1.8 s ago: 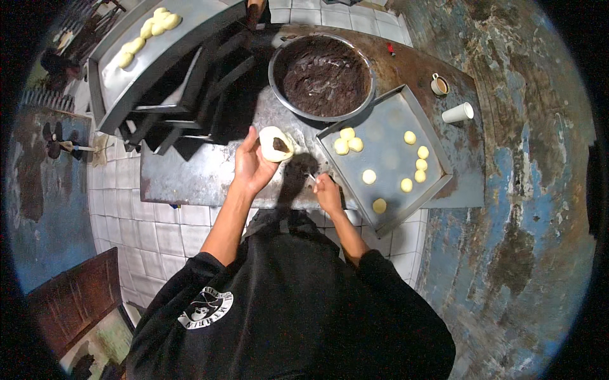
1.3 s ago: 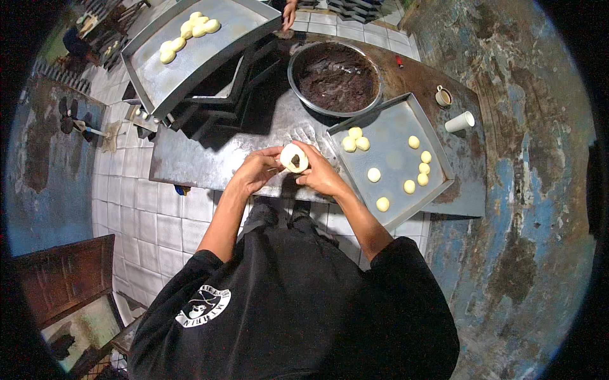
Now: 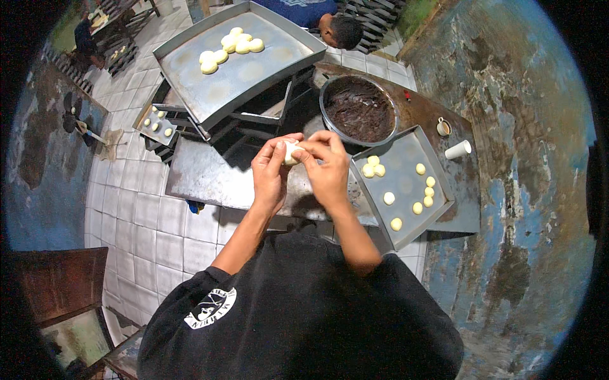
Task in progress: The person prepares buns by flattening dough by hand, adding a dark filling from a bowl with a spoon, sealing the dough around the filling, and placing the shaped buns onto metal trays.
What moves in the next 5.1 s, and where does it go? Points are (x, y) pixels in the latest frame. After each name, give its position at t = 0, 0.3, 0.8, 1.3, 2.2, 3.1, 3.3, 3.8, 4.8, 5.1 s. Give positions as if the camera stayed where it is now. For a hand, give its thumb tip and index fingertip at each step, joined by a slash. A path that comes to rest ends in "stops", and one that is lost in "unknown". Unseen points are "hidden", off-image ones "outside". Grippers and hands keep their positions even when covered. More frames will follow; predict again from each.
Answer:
small metal spoon: hidden hidden hidden hidden hidden hidden hidden (338, 198) (342, 124) (336, 155)
pale dough ball: (290, 152) (310, 154) (319, 159) (287, 146) hidden (213, 89) stops
pale dough ball: (207, 57) (207, 57) (207, 57) (207, 57) hidden (271, 106) (307, 157) (302, 192) (303, 151) (323, 153)
left hand: (280, 142)/(291, 141) (308, 148)/(313, 138) (321, 147)/(330, 144) (271, 128)/(284, 134) (116, 185)/(120, 174) (250, 94)/(253, 90) (316, 150)/(313, 144) (299, 175)/(308, 177) (294, 132)/(302, 132) (318, 129)/(328, 130)
right hand: (301, 151)/(304, 142) (321, 155)/(321, 146) (328, 156)/(328, 149) (283, 145)/(284, 130) (197, 94)/(191, 79) (270, 87)/(264, 91) (324, 131)/(319, 145) (341, 200)/(347, 195) (345, 126)/(349, 129) (337, 165)/(342, 165)

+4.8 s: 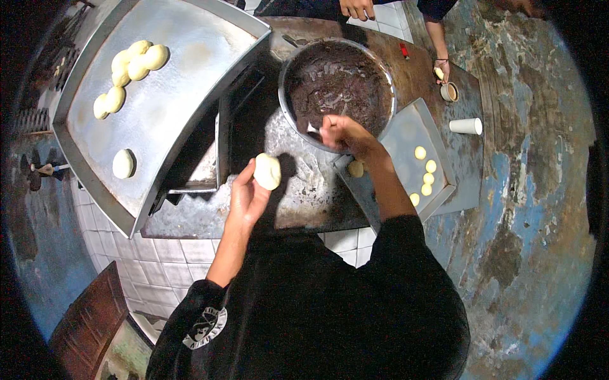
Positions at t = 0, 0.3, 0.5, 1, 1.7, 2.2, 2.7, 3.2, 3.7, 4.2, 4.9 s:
small metal spoon: (316, 130) (311, 177) (328, 199) hidden hidden hidden hidden hidden hidden hidden hidden
pale dough ball: (267, 171) (300, 181) (314, 196) (319, 225) (246, 266) (203, 291) (231, 276) (271, 254) (263, 264) hidden hidden
left hand: (249, 161)/(260, 156) (279, 160)/(294, 158) (287, 174)/(307, 171) (302, 234)/(306, 202) (249, 268)/(235, 242) (189, 293)/(201, 278) (208, 279)/(228, 268) (256, 259)/(265, 241) (241, 260)/(250, 251) (150, 294)/(160, 267) (92, 261)/(90, 252)
right hand: (320, 135)/(326, 136) (314, 191)/(320, 189) (329, 202)/(331, 201) (314, 235)/(319, 201) (259, 266)/(256, 253) (210, 280)/(211, 271) (237, 270)/(237, 261) (285, 266)/(284, 256) (271, 276)/(263, 272) (172, 281)/(157, 259) (95, 141)/(86, 123)

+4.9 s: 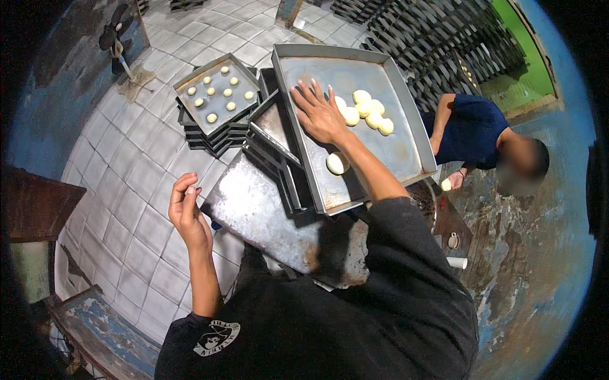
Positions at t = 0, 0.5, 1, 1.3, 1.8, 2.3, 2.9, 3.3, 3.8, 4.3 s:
small metal spoon: hidden hidden hidden hidden hidden (380, 263) (385, 226) (383, 254) (384, 278) hidden
pale dough ball: (350, 116) (352, 119) (408, 252) (399, 284) (351, 277) (360, 254) (367, 234) (388, 247) (385, 268) (375, 274)
left hand: (190, 189)/(193, 178) (234, 192)/(237, 187) (404, 251)/(400, 243) (401, 281)/(400, 278) (355, 261)/(354, 262) (357, 248)/(357, 246) (363, 224)/(366, 226) (384, 235)/(390, 236) (382, 253)/(391, 258) (383, 263)/(388, 269)
right hand: (296, 114)/(296, 90) (355, 125)/(361, 118) (422, 253)/(408, 248) (412, 273)/(398, 275) (366, 283)/(369, 281) (380, 273)/(382, 271) (389, 232)/(388, 231) (384, 262)/(385, 262) (387, 280)/(385, 280) (382, 274)/(381, 262)

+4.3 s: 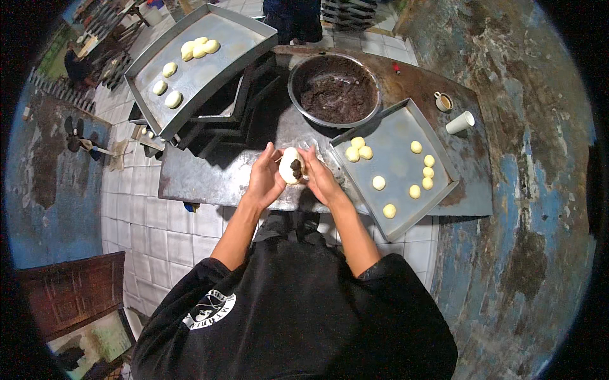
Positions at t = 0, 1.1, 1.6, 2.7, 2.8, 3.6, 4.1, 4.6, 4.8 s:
pale dough ball: (291, 165) (188, 145) (219, 134) (228, 141) (224, 134) (206, 72) stops
pale dough ball: (211, 46) (211, 46) (211, 46) (211, 46) (211, 46) (217, 44) (220, 44) (245, 105) (297, 151)
left hand: (269, 144)/(290, 150) (154, 153)/(162, 131) (181, 132)/(197, 124) (208, 125)/(218, 125) (196, 122)/(209, 121) (119, 154)/(122, 147) (119, 147)/(121, 141) (237, 101)/(246, 103) (292, 147)/(294, 147)
right hand: (301, 162)/(300, 150) (169, 151)/(174, 126) (202, 134)/(206, 124) (224, 145)/(218, 129) (211, 139)/(209, 120) (190, 69)/(185, 56) (227, 44)/(227, 39) (261, 102)/(256, 105) (305, 132)/(306, 150)

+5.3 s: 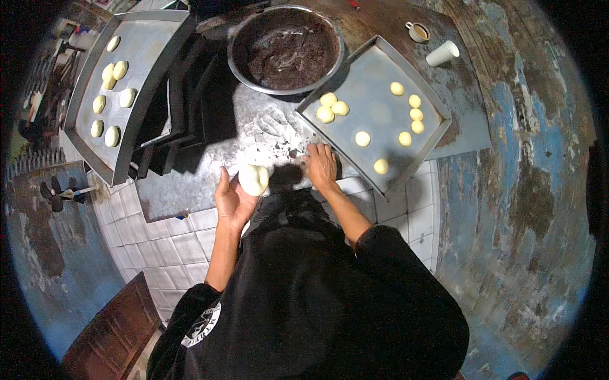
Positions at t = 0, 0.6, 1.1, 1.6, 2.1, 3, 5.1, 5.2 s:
small metal spoon: (300, 160) (294, 68) (287, 75) (273, 127) (295, 147) hidden hidden hidden
pale dough ball: (253, 180) (228, 141) (228, 127) (253, 121) (266, 144) (259, 154) (238, 145) (235, 145)
left hand: (229, 167)/(248, 161) (211, 132)/(223, 134) (212, 122)/(220, 117) (228, 113)/(238, 107) (224, 138)/(250, 134) (220, 150)/(247, 145) (216, 155)/(223, 140) (215, 156)/(222, 141)
right hand: (305, 156)/(309, 154) (294, 75)/(296, 74) (285, 84)/(292, 84) (277, 136)/(282, 132) (306, 148)/(306, 146) (275, 138)/(257, 137) (231, 154)/(230, 144) (227, 153)/(228, 146)

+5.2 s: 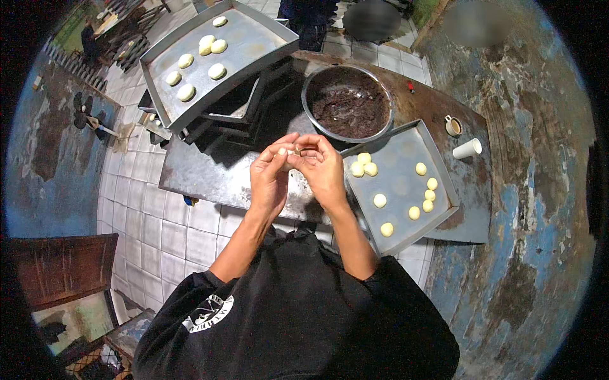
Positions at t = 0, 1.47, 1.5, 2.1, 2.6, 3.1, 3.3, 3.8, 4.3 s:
small metal spoon: hidden hidden hidden hidden hidden hidden (324, 203) (337, 128) (321, 124)
pale dough ball: (288, 155) (166, 60) stops
pale dough ball: (186, 61) (186, 61) (186, 61) (182, 62) (201, 97) (293, 207) (288, 194) (281, 163) (281, 135)
left hand: (282, 148)/(290, 141) (112, 175)/(114, 170) (112, 176)/(114, 172) (106, 174)/(108, 170) (198, 93)/(211, 91) (286, 192)/(297, 194) (271, 181)/(287, 184) (270, 150)/(277, 155) (270, 130)/(277, 130)
right hand: (290, 152)/(292, 147) (166, 54)/(173, 49) (167, 54)/(173, 50) (188, 62)/(194, 57) (225, 92)/(220, 94) (302, 192)/(289, 194) (329, 202)/(335, 196) (344, 134)/(346, 131) (329, 128)/(330, 129)

